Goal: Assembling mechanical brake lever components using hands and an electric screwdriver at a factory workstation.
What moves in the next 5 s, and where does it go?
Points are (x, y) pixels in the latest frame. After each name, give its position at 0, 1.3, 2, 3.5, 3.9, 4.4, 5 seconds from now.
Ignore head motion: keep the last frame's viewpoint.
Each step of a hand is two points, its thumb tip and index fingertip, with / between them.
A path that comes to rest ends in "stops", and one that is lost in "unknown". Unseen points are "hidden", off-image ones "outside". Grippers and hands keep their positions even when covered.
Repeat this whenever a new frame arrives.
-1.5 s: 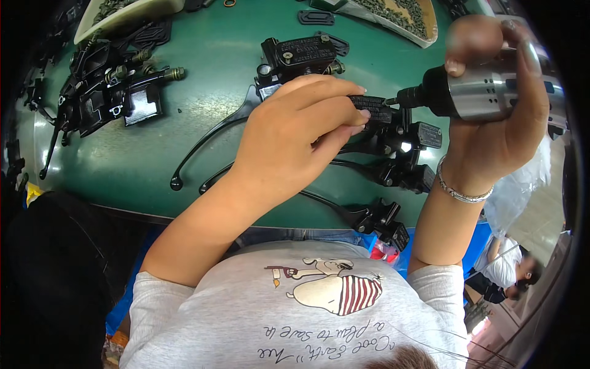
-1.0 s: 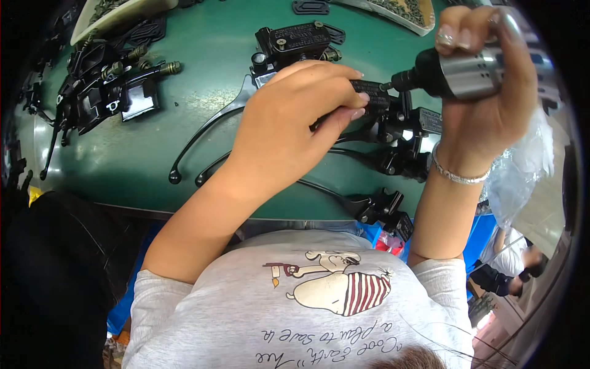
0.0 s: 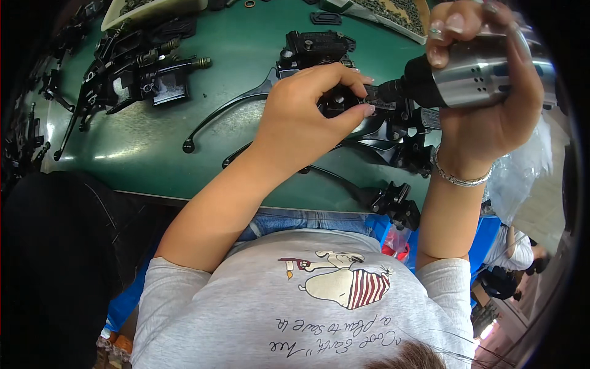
silver electric screwdriver: (466, 76) (467, 102) (493, 50) (457, 41) (459, 48) (459, 44) (452, 39)
black brake lever assembly: (355, 103) (362, 109) (370, 124) (388, 151) stops
black brake lever assembly: (304, 55) (304, 55) (304, 55) (341, 88) stops
left hand: (360, 110)/(354, 95) (371, 123)/(369, 87) (360, 125)/(365, 98) (347, 98)/(340, 84) (341, 96)/(338, 85) (348, 99)/(340, 85) (341, 96)/(339, 83)
right hand: (520, 39)/(486, 6) (526, 81)/(480, 66) unknown

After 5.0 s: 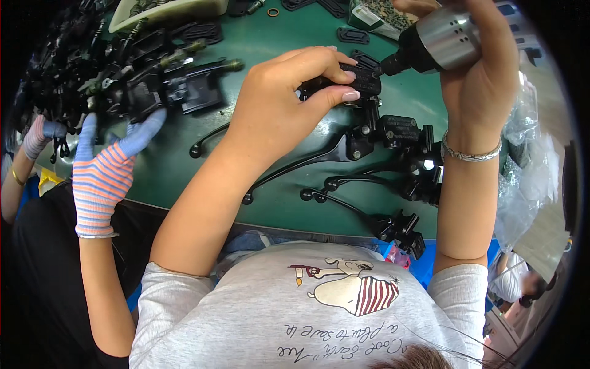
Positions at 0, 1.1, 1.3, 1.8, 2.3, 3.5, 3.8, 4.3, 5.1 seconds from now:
silver electric screwdriver: (452, 39) (498, 77) (527, 81) (468, 89) (466, 91) (457, 91) (451, 95) (395, 31) (483, 188)
black brake lever assembly: (343, 85) (366, 96) (366, 99) (361, 104) (360, 105) (364, 108) (361, 105) (358, 93) (344, 91)
left hand: (341, 96)/(338, 83) (365, 104)/(363, 89) (365, 111)/(363, 96) (366, 119)/(360, 103) (366, 122)/(361, 105) (365, 130)/(372, 94) (363, 129)/(367, 90) (349, 123)/(356, 87) (319, 192)/(347, 126)

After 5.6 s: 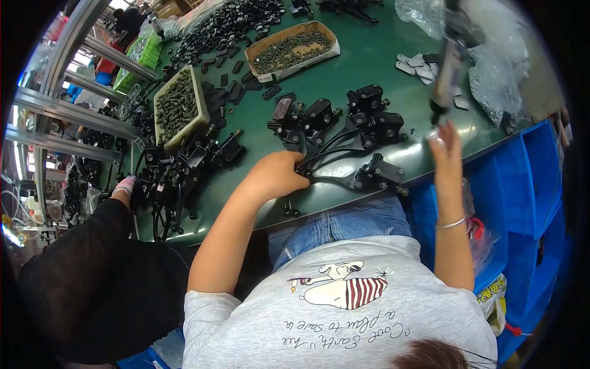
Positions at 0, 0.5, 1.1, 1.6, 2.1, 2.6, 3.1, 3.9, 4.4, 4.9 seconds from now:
black brake lever assembly: (318, 120) (318, 120) (323, 119) (289, 100) hidden hidden hidden hidden hidden hidden
black brake lever assembly: (288, 120) (288, 120) (288, 132) (255, 128) hidden hidden hidden hidden hidden hidden
black brake lever assembly: (361, 103) (361, 103) (354, 101) (304, 72) hidden hidden hidden hidden hidden hidden
black brake lever assembly: (380, 129) (380, 129) (353, 126) (318, 91) hidden hidden hidden hidden hidden hidden
black brake lever assembly: (376, 173) (370, 142) (351, 156) (317, 138) (319, 1) outside hidden hidden hidden hidden
black brake lever assembly: hidden hidden hidden hidden hidden hidden (216, 156) (284, 165) (339, 144) (362, 123)
black brake lever assembly: hidden hidden hidden hidden hidden hidden hidden (229, 163) (292, 167) (341, 115)
black brake lever assembly: hidden hidden hidden hidden hidden hidden hidden (241, 194) (262, 176) (307, 116)
left hand: (304, 184)/(301, 171) (348, 154)/(352, 165) (351, 180)/(340, 162) (324, 175)/(307, 149) outside/(325, 0) (345, 35)/(342, 23) (198, 211)/(172, 198) (236, 217)/(221, 203) (255, 201)/(248, 188) (304, 147)/(298, 135)
right hand: (428, 134)/(443, 118) (371, 118)/(378, 100) (359, 124)/(370, 107) (315, 100)/(317, 69) outside (354, 22)/(353, 4) (252, 114)/(231, 102) (301, 176)/(275, 143) (351, 153)/(341, 126) (375, 145)/(366, 119)

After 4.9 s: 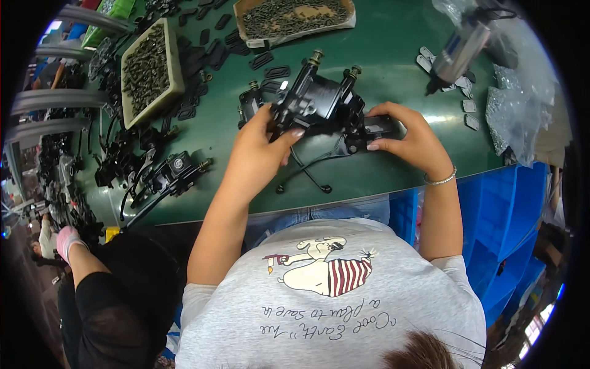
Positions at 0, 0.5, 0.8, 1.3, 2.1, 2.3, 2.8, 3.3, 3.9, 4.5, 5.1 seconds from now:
black brake lever assembly: (369, 132) (356, 148) stops
black brake lever assembly: (343, 106) (327, 111) (319, 109) (337, 108) (349, 125) stops
black brake lever assembly: (304, 100) (288, 87) (271, 98) (295, 98) (309, 95) (309, 95) (303, 96) (314, 117) (308, 103) stops
black brake lever assembly: (254, 103) (254, 103) (254, 103) (254, 103) (221, 94) (227, 95) (258, 105) (311, 64) (340, 60) stops
black reservoir cap: hidden hidden hidden hidden hidden hidden hidden hidden (441, 66) (419, 85) (374, 124)
black rubber gasket: hidden hidden hidden (278, 73) (278, 73) (278, 73) (323, 67) (306, 84) (287, 104) (280, 110) (273, 116)
left hand: (296, 137)/(289, 120) (279, 112)/(270, 98) (263, 121)/(254, 110) (276, 119)/(276, 94) (238, 99)/(228, 78) (241, 108)/(227, 84) (268, 121)/(262, 88) (312, 79)/(313, 51) (286, 118)/(295, 96) (288, 120)/(288, 100) (264, 121)/(262, 112)
right hand: (373, 147)/(371, 116) (344, 123)/(342, 77) (338, 107)/(328, 90) (351, 114)/(335, 96) (321, 82)/(311, 63) (291, 76)/(284, 59) (315, 82)/(320, 75) (329, 102)/(332, 98) (437, 63)/(438, 52) (454, 52)/(444, 51) (380, 126)/(376, 111)

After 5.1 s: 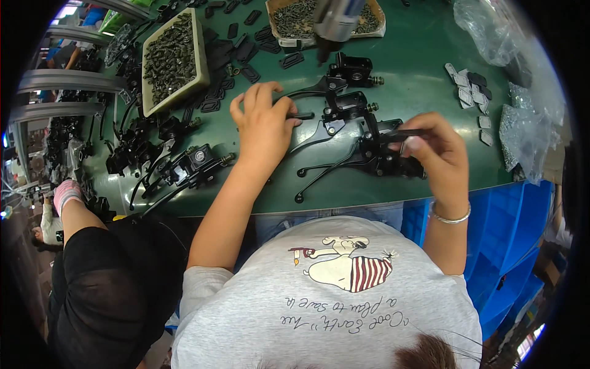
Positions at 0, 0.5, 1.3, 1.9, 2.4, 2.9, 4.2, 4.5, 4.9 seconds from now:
black reservoir cap: (404, 135) (340, 125) (355, 104) (350, 99) stops
black reservoir cap: hidden hidden hidden hidden hidden (488, 139) (365, 134) (374, 140) (400, 124)
black rubber gasket: (301, 116) (327, 128) hidden hidden hidden hidden hidden hidden hidden
black rubber gasket: hidden hidden hidden hidden (240, 84) (239, 88) (351, 128) hidden hidden
left hand: (290, 121)/(290, 111) (326, 141)/(324, 139) (345, 111)/(340, 92) (253, 84)/(252, 63) (248, 94)/(243, 72) (245, 94)/(235, 83) (343, 137)/(347, 120) (348, 138)/(359, 118) (283, 63)/(277, 50)
right hand: (410, 137)/(406, 122) (354, 127)/(340, 114) (360, 113)/(358, 92) (357, 95)/(360, 92) (410, 114)/(409, 104) (482, 137)/(488, 134) (359, 138)/(354, 112) (374, 139)/(370, 112) (413, 116)/(414, 105)

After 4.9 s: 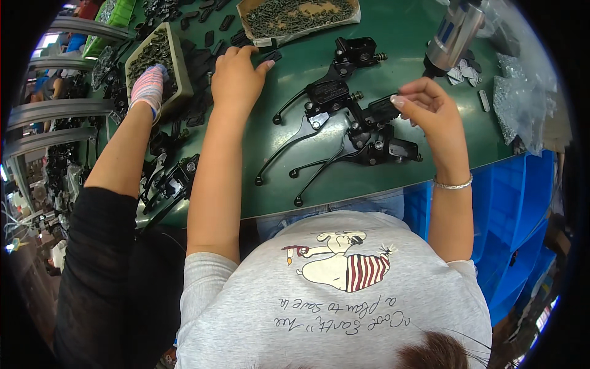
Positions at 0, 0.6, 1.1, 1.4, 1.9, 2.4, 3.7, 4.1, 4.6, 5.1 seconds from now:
black reservoir cap: hidden hidden (479, 80) (395, 119) (364, 123) (354, 112) hidden hidden hidden hidden
black reservoir cap: hidden hidden hidden hidden hidden hidden hidden (459, 73) (466, 108) (349, 136)
black rubber gasket: (270, 58) (261, 62) (319, 94) (352, 120) (341, 127) (345, 115) hidden hidden hidden hidden
black rubber gasket: hidden hidden hidden hidden hidden hidden (229, 70) (238, 76) (305, 106) (334, 141)
left hand: (263, 63)/(254, 51) (263, 71)/(251, 67) (305, 104)/(317, 95) (331, 130)/(336, 108) (329, 141)/(323, 118) (333, 125)/(325, 104) (233, 77)/(219, 60) (240, 82)/(228, 70) (288, 106)/(298, 97) (319, 137)/(340, 131)
right hand: (398, 98)/(398, 86) (421, 81)/(422, 75) (474, 73)/(471, 71) (397, 114)/(384, 101) (359, 121)/(357, 108) (352, 118)/(350, 98) (444, 62)/(447, 45) (454, 71)/(454, 64) (471, 103)/(463, 92) (362, 132)/(353, 117)

